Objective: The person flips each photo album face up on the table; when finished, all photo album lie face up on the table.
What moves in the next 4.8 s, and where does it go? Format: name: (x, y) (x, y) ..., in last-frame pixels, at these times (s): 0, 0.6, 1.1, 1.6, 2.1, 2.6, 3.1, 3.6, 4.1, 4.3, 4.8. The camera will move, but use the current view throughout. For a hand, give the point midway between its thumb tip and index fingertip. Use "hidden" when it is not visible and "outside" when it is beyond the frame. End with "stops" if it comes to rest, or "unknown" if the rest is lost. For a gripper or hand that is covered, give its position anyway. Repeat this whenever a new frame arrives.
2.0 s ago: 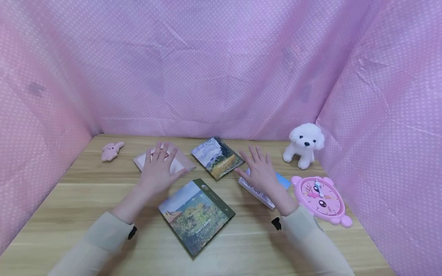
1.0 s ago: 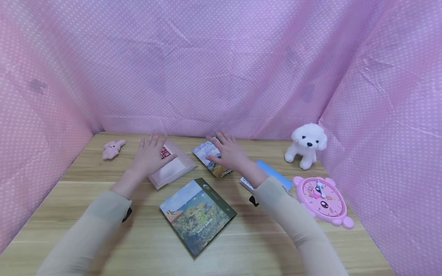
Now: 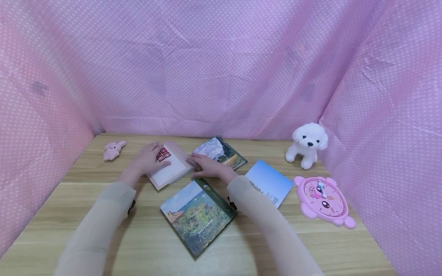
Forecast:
pale pink photo album with red characters: (167, 165) (167, 165) (167, 165) (166, 164) (169, 161) (172, 157) (174, 148) (174, 147) (172, 150) (170, 151) (166, 153)
left hand: (162, 154) (163, 155) (162, 155) (162, 152) (162, 145) (163, 140) (160, 134) (159, 134) (154, 134) (152, 135) (146, 139)
right hand: (185, 168) (183, 165) (183, 165) (183, 162) (184, 158) (184, 153) (182, 148) (180, 148) (177, 152) (177, 153) (175, 162)

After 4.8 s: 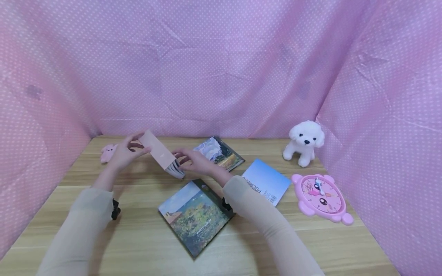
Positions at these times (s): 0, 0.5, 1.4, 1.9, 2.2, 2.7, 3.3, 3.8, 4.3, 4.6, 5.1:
pale pink photo album with red characters: (162, 153) (160, 157) (164, 166) (164, 167) (163, 168) stops
left hand: (142, 140) (139, 145) (139, 155) (140, 159) (139, 161) (138, 163) (157, 151) (180, 146) (196, 144) (200, 147) (203, 153)
right hand: (171, 162) (170, 166) (176, 173) (178, 174) (178, 175) (180, 173) (196, 160) (218, 152) (231, 151) (234, 153) (233, 156)

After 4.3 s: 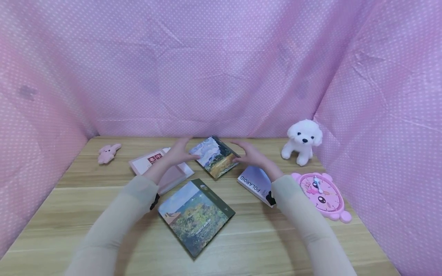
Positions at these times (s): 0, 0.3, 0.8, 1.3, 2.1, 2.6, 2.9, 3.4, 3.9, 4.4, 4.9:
photo album with wheat field and clouds painting: (215, 157) (215, 157) (215, 157) (216, 157) (218, 156) (219, 154) (219, 154) (218, 152) (221, 145) (221, 142) (218, 142)
left hand: (195, 144) (198, 147) (202, 153) (201, 157) (203, 157) (202, 148) (203, 144) (205, 139) (204, 135) (203, 134) (198, 131)

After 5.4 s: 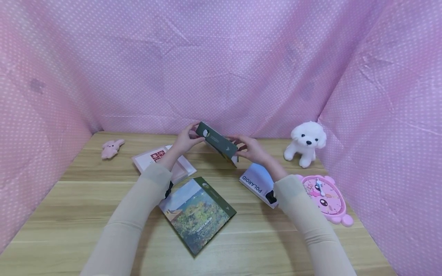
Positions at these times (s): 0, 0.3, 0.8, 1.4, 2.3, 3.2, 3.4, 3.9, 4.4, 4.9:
photo album with wheat field and clouds painting: (218, 143) (217, 144) (216, 145) (216, 149) (217, 154) (219, 155) stops
left hand: (200, 130) (198, 131) (196, 132) (195, 138) (197, 150) (196, 153) (195, 154) (191, 151) (188, 157) (193, 173)
right hand: (229, 146) (227, 149) (227, 151) (227, 157) (226, 165) (223, 167) (222, 169) (226, 167) (228, 173) (226, 192)

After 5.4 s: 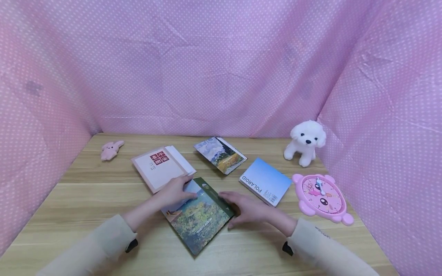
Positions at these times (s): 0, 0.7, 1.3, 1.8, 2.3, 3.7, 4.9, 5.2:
green photo album with garden painting: (198, 215) (198, 216) (199, 216) (201, 213) (208, 205) (220, 188) (206, 194) (205, 198)
left hand: (193, 185) (194, 186) (194, 184) (194, 182) (196, 175) (200, 165) (188, 177) (186, 178)
right hand: (221, 211) (221, 213) (221, 214) (221, 211) (225, 206) (228, 199) (217, 210) (217, 212)

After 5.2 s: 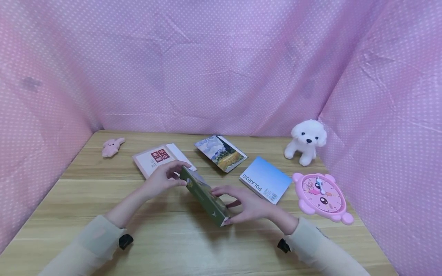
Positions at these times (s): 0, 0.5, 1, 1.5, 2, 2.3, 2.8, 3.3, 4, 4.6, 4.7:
green photo album with garden painting: (205, 195) (206, 200) (206, 204) (202, 207) (199, 210) (198, 213) stops
left hand: (186, 175) (181, 179) (177, 187) (174, 196) (174, 200) (173, 204) (173, 203) (187, 189) (224, 176) (248, 176) (250, 177)
right hand: (217, 209) (216, 214) (213, 218) (209, 222) (205, 226) (203, 230) (208, 228) (229, 209) (265, 183) (284, 176) (285, 177)

